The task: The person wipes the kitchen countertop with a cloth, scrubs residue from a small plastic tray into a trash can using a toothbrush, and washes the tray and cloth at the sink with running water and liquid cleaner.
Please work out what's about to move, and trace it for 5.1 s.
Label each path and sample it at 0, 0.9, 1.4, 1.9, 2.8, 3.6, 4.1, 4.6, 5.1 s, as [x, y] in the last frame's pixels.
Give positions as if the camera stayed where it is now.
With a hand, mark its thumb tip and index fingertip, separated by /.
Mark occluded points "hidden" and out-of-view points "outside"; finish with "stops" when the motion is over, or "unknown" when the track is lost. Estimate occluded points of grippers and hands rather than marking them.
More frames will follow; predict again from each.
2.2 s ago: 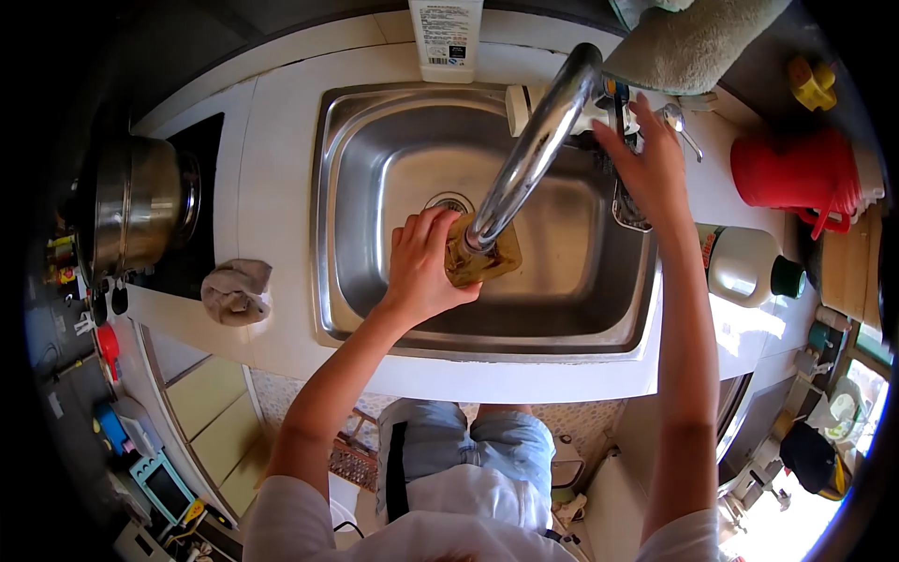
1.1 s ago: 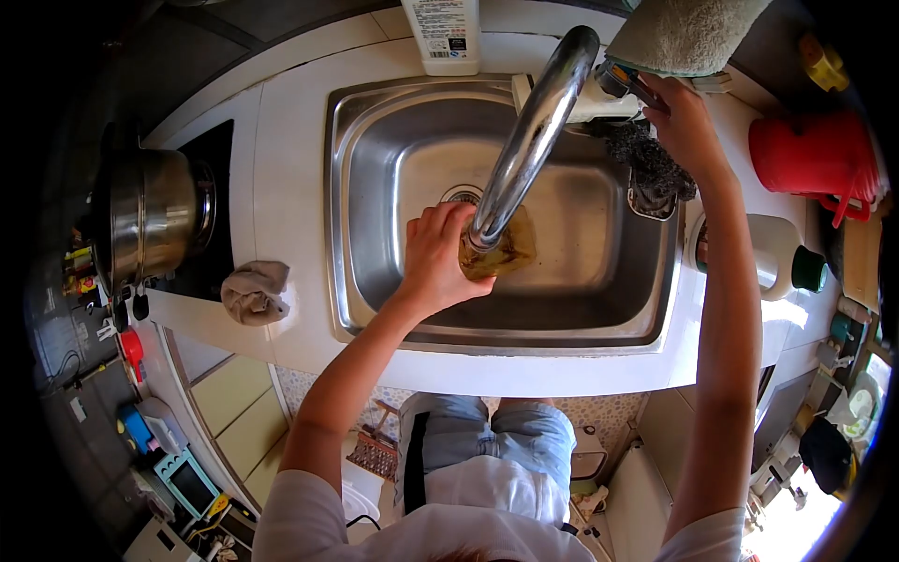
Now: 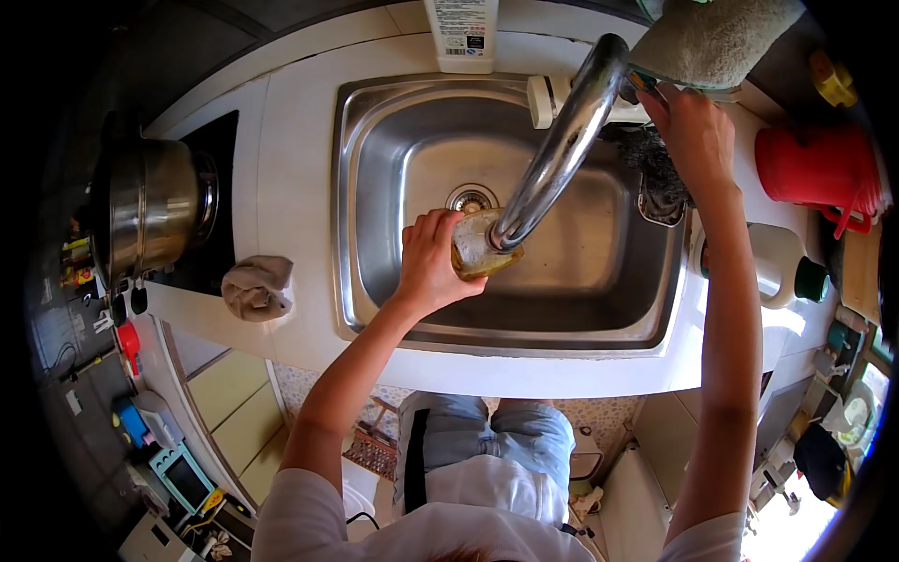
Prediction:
small clear plastic tray: [483, 243] [491, 222] [502, 243] [564, 235] [586, 226] stops
chrome faucet lever: [642, 84] [645, 83] [641, 86] [626, 104] [626, 104] [653, 100] [657, 100] stops
left hand: [479, 273]/[460, 219] [492, 253]/[473, 198] [495, 268]/[482, 215] [557, 257]/[555, 214] [598, 240]/[568, 217] [478, 224]/[501, 215] [493, 217]/[501, 211] [483, 211]/[501, 206] [480, 256]/[472, 229]
right hand: [644, 96]/[667, 107] [638, 92]/[656, 90] [634, 98]/[650, 89] [673, 303]/[687, 279] [650, 315]/[653, 297] [663, 113]/[660, 92] [678, 133]/[670, 93] [508, 212]/[522, 186] [504, 182]/[493, 197]

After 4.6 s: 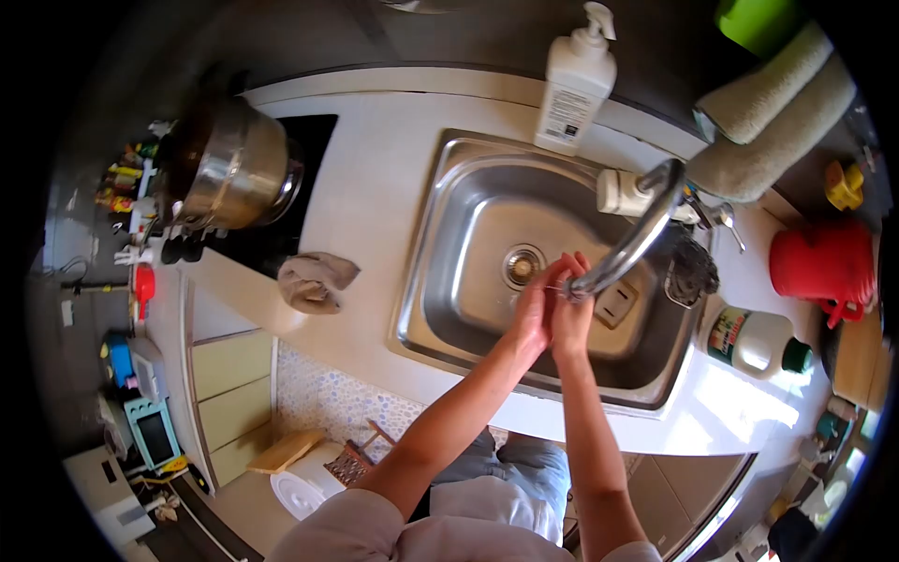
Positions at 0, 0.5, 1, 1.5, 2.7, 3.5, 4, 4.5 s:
grey cleaning cloth: [316, 282] [316, 282] [316, 275] [516, 292] [541, 321] [533, 322] [497, 329] [527, 335]
left hand: [553, 268]/[566, 267] [542, 302]/[537, 281] [327, 259]/[326, 256] [480, 234]/[508, 244] [548, 319]/[541, 303] [515, 289]/[502, 288] [487, 311]/[489, 288] [469, 296]/[476, 272]
right hand: [570, 273]/[585, 255] [563, 249]/[553, 259] [557, 265]/[536, 276] [549, 280]/[546, 268] [666, 236]/[688, 225] [574, 302]/[562, 303] [508, 345]/[530, 324] [504, 315]/[518, 294]

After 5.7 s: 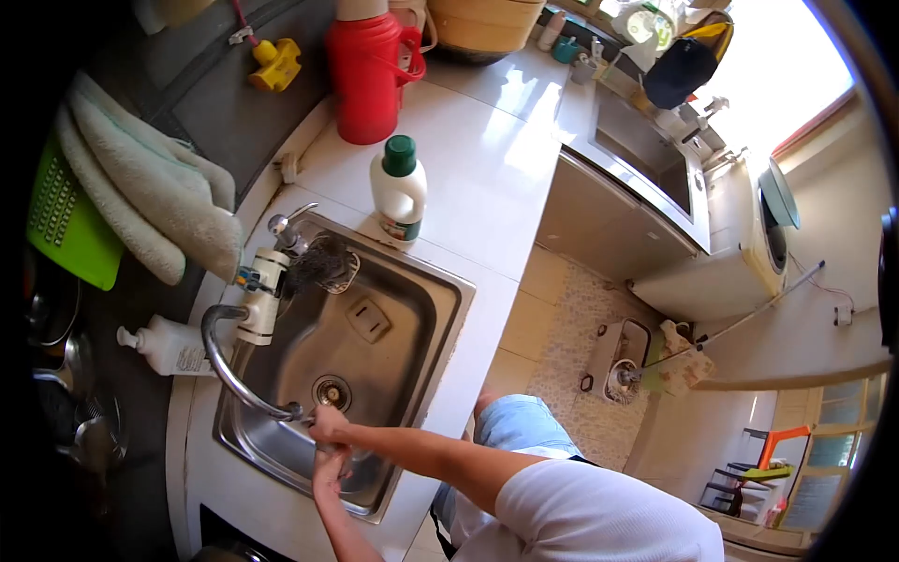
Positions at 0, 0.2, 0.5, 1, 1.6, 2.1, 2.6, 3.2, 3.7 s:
left hand: [348, 441]/[344, 438] [345, 432]/[336, 429] [305, 447]/[322, 434] [345, 442]/[348, 454] [352, 435]/[351, 444] [319, 454]/[334, 449] [360, 435]/[356, 439] [374, 443]/[370, 450] [351, 454]/[341, 462]
right hand: [312, 430]/[314, 423] [312, 430]/[315, 425] [312, 423]/[309, 429] [306, 418]/[313, 426] [312, 425]/[324, 425] [298, 415]/[294, 426] [315, 413]/[325, 419] [336, 424]/[341, 428] [352, 432]/[352, 423]

